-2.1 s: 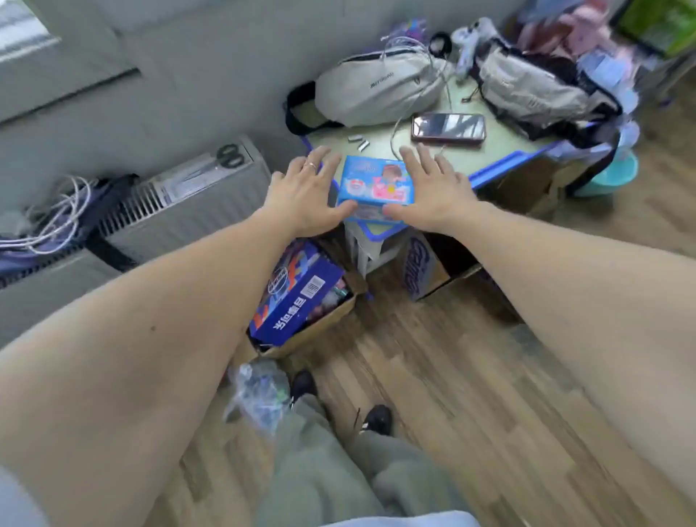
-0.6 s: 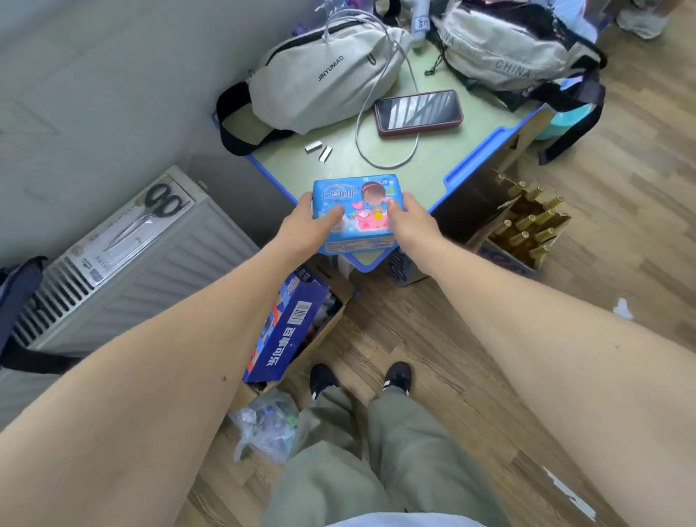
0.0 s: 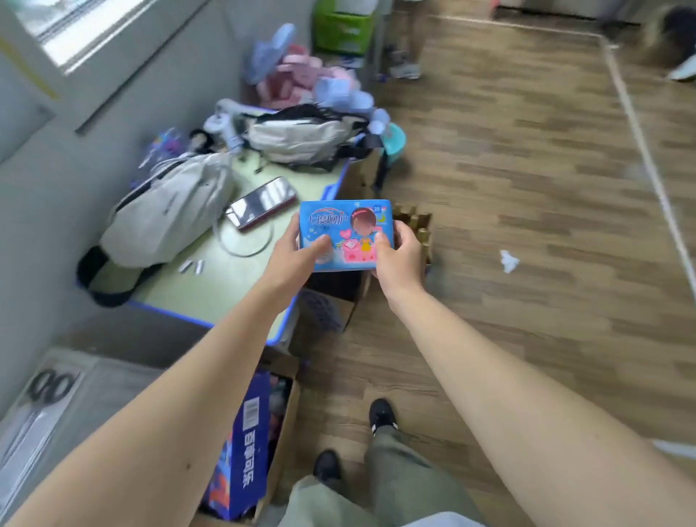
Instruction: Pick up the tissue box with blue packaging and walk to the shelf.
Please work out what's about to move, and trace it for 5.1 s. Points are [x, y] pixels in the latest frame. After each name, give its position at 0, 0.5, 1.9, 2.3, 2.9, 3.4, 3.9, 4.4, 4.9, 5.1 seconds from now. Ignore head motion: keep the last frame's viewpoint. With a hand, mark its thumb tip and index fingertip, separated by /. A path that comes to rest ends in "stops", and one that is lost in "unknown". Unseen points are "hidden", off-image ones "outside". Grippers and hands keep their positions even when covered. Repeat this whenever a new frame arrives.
blue tissue pack with cartoon girl: [346, 234] [659, 295] outside outside outside outside outside outside outside outside
left hand: [326, 243]/[326, 222] [618, 286]/[649, 261] outside outside outside outside outside outside outside outside
right hand: [376, 228]/[382, 220] outside outside outside outside outside outside outside outside outside

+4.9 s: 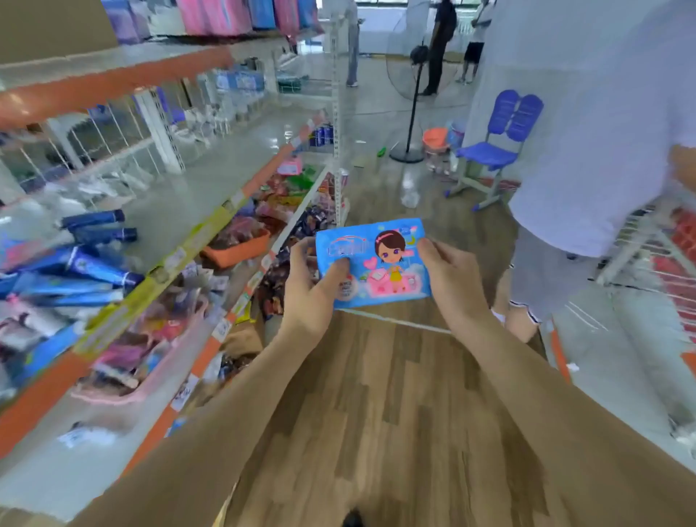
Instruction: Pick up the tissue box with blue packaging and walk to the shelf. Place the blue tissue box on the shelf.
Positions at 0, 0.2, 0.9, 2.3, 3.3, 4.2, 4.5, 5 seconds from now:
blue tissue pack with cartoon girl: [373, 263] [363, 197] [342, 124] [250, 119] [248, 126] [202, 144] [204, 145] [219, 133]
left hand: [347, 257]/[329, 240] [339, 192]/[327, 181] [334, 117]/[329, 117] [248, 111]/[237, 122] [244, 125]/[238, 124] [198, 147]/[189, 148] [199, 147]/[190, 152] [248, 128]/[228, 122]
right hand: [419, 241]/[401, 249] [398, 177]/[385, 181] [359, 101]/[354, 114] [255, 107]/[254, 111] [251, 121]/[248, 118] [214, 140]/[208, 142] [215, 137]/[209, 135] [250, 122]/[237, 110]

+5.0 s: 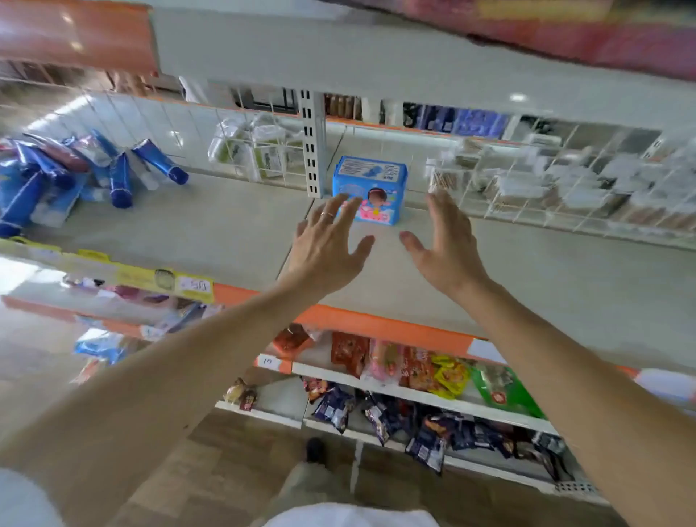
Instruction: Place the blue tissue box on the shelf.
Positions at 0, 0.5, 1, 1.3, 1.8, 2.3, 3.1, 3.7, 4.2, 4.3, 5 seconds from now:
blue tissue pack with cartoon girl: outside outside outside outside outside outside outside [397, 278] [348, 241] [349, 240] [362, 218]
left hand: [369, 236]/[356, 195] [622, 283]/[576, 174] unknown
right hand: [404, 232]/[431, 191] [689, 280]/[691, 181] unknown

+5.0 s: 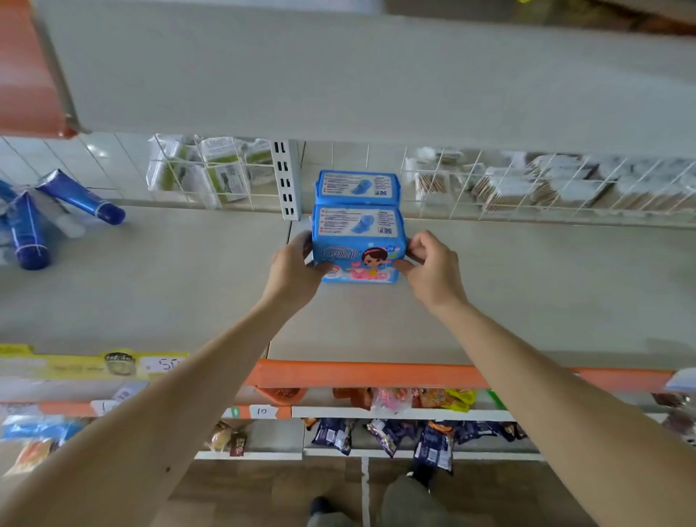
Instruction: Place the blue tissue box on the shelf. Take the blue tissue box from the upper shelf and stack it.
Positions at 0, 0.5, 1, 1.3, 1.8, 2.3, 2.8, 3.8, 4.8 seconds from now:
left hand: [326, 264]/[323, 236] [322, 256]/[316, 229] [332, 252]/[320, 229] [330, 256]/[307, 223] [340, 301]/[312, 247] [621, 460]/[557, 327] unknown
right hand: [396, 262]/[412, 256] [388, 256]/[404, 246] [387, 244]/[408, 240] [386, 253]/[408, 235] [389, 287]/[403, 246] [692, 440]/[663, 326] unknown

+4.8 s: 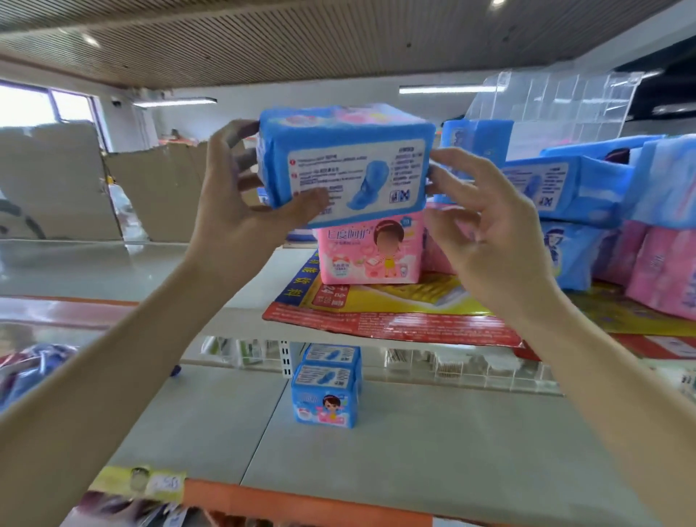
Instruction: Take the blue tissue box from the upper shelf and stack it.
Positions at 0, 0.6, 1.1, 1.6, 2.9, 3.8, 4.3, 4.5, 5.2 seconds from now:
blue tissue pack with cartoon girl: [346, 165] outside outside outside [304, 437] [309, 426] stops
left hand: [321, 195]/[264, 134] outside/[194, 495] unknown
right hand: [428, 212]/[432, 158] [506, 507]/[499, 420] unknown

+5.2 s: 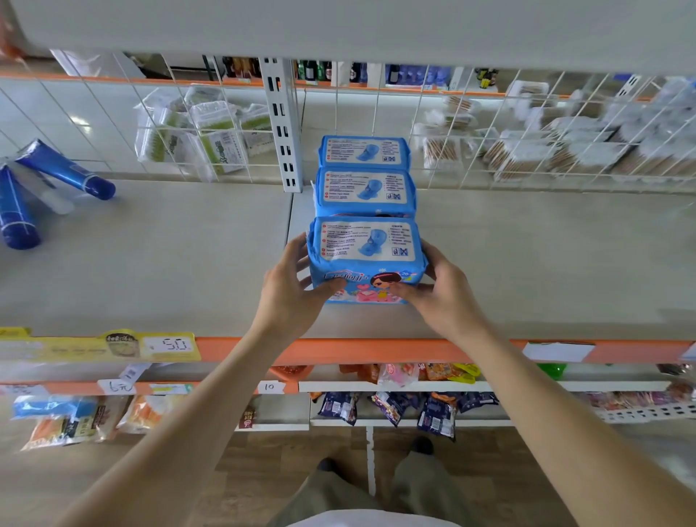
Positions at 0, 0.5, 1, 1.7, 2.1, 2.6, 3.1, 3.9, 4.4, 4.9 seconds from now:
blue tissue pack with cartoon girl: [367, 258] [368, 251] [370, 249] [369, 249] [370, 251] [368, 248] [367, 251] [408, 260] stops
left hand: [341, 278]/[319, 235] [341, 272]/[321, 229] [347, 260]/[310, 216] [341, 224]/[334, 206] [315, 183]/[325, 179] [334, 171]/[345, 178] [314, 211]/[314, 209] [398, 284]/[354, 223] outside unknown
right hand: [388, 286]/[403, 238] [393, 278]/[407, 232] [392, 275]/[404, 232] [419, 220]/[391, 212] [462, 187]/[440, 187] [414, 164]/[372, 170] [424, 212]/[392, 204] [520, 281]/[517, 229] outside unknown

